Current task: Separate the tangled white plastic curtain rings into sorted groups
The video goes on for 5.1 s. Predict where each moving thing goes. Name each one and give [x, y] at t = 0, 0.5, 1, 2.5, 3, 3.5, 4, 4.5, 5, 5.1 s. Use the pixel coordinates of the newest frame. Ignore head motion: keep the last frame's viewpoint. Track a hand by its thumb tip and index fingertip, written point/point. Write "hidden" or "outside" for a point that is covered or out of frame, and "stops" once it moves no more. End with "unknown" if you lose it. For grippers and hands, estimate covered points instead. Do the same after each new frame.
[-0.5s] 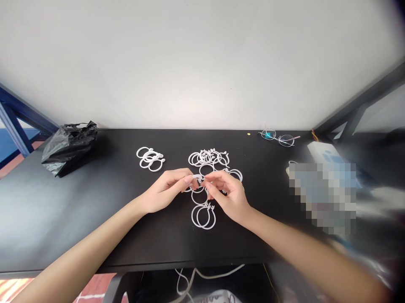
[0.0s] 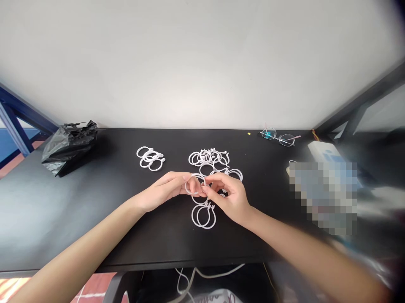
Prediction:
white plastic curtain ring: [195, 184] [194, 180] [197, 181] [169, 157] [151, 155] stops
left hand: [192, 174]/[192, 195] [190, 170]/[197, 187] [196, 180]/[205, 172] [176, 162]/[172, 153] [158, 159]/[149, 157] [162, 158]/[151, 153] [194, 186]/[198, 178] [197, 188]/[199, 184] [195, 186]/[193, 178] [195, 186]/[193, 178]

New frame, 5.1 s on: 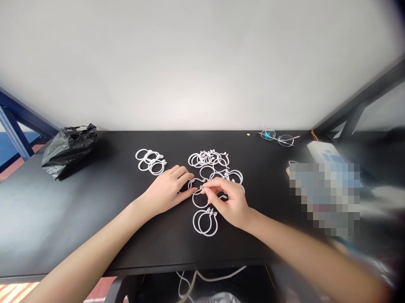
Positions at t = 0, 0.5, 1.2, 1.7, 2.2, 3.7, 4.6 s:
white plastic curtain ring: [186, 183] [186, 184] [187, 184] [187, 185] [188, 177] [193, 191] [194, 186]
left hand: [195, 187]/[193, 180] [192, 183]/[195, 183] [192, 183]/[194, 183] [192, 183]/[195, 183] [194, 176]/[195, 179] [196, 178]/[195, 180] [204, 198]/[203, 183]
right hand: [207, 190]/[203, 190] [207, 190]/[203, 190] [207, 190]/[203, 191] [207, 191]/[202, 192] [206, 191]/[202, 192] [203, 199]/[202, 195] [208, 192]/[204, 188]

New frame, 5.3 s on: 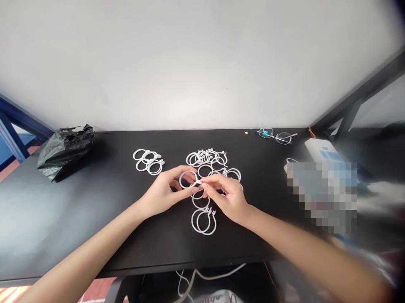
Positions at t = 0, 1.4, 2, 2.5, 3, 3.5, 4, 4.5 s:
white plastic curtain ring: [201, 221] [202, 212] [205, 213] [203, 213] stops
white plastic curtain ring: [206, 224] [208, 215] stops
left hand: [197, 188]/[196, 174] [177, 169]/[181, 169] [181, 173]/[184, 175] [182, 173]/[185, 175] [183, 175]/[185, 177] stops
right hand: [204, 188]/[201, 185] [191, 215]/[192, 211] [204, 203]/[194, 208] [201, 204]/[194, 211] [198, 205]/[195, 211] [196, 203]/[196, 211] [196, 204]/[196, 211] [191, 216]/[194, 212]

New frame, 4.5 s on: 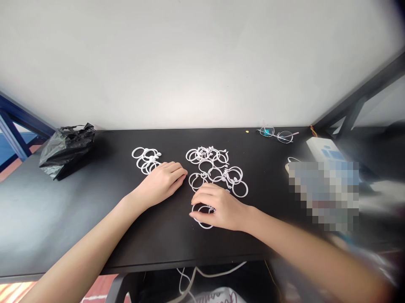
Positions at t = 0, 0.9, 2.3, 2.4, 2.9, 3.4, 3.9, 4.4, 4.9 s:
white plastic curtain ring: [201, 212] [201, 209] [203, 206] [203, 206] [203, 206] [202, 204] [202, 205] [203, 201] [208, 189]
left hand: [184, 176]/[185, 178] [184, 176]/[185, 178] [184, 176]/[186, 178] [184, 176]/[186, 178] [184, 176]/[186, 178] [184, 176]/[185, 178] [186, 175]/[192, 167] [196, 190]/[199, 185] [210, 214]/[205, 204]
right hand: [191, 214]/[194, 210] [191, 220]/[193, 213] [191, 211]/[196, 209] [191, 211]/[196, 210] [192, 211]/[196, 210] [194, 208]/[194, 210] [198, 201]/[194, 208] [204, 194]/[203, 197] [202, 190]/[205, 194]

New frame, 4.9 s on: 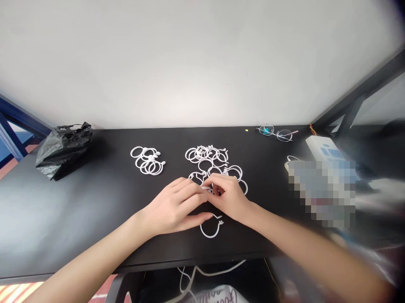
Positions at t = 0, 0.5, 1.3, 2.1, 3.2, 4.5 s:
white plastic curtain ring: [208, 189] [207, 180] [204, 184] [202, 185] [192, 179] [169, 166]
white plastic curtain ring: [210, 226] [211, 201] [207, 197] [207, 197] [210, 197] [203, 196]
left hand: [210, 213]/[205, 203] [210, 213]/[197, 216] [206, 201]/[207, 199] [205, 200]/[203, 202] [197, 184]/[195, 174] [184, 170]/[181, 161]
right hand: [202, 189]/[205, 193] [207, 180]/[208, 183] [204, 175]/[203, 188] [204, 177]/[201, 184] [204, 187]/[204, 189] [201, 202]/[201, 211]

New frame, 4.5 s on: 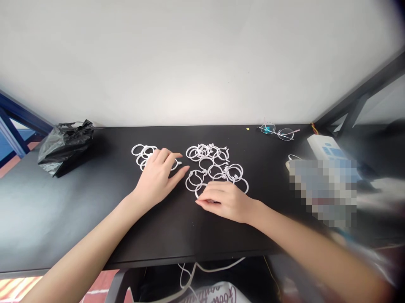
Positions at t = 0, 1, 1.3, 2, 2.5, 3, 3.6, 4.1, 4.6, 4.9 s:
white plastic curtain ring: [204, 194] [194, 179] [194, 178] [194, 178] [193, 178] [193, 179] [192, 179] [169, 161] stops
left hand: [185, 168]/[182, 159] [197, 186]/[184, 191] [197, 187]/[185, 190] [199, 186]/[201, 168] [199, 190]/[199, 170] [200, 190]/[199, 172] [200, 189]/[198, 173] [177, 163]/[170, 155] [176, 166]/[172, 158] [187, 172]/[189, 167]
right hand: [201, 200]/[202, 208] [202, 190]/[202, 176] [205, 188]/[201, 183] [209, 181]/[205, 181] [207, 181]/[207, 181] [208, 182]/[208, 186] [209, 182]/[206, 186] [199, 196]/[193, 186] [199, 195]/[196, 198] [199, 194]/[199, 198]

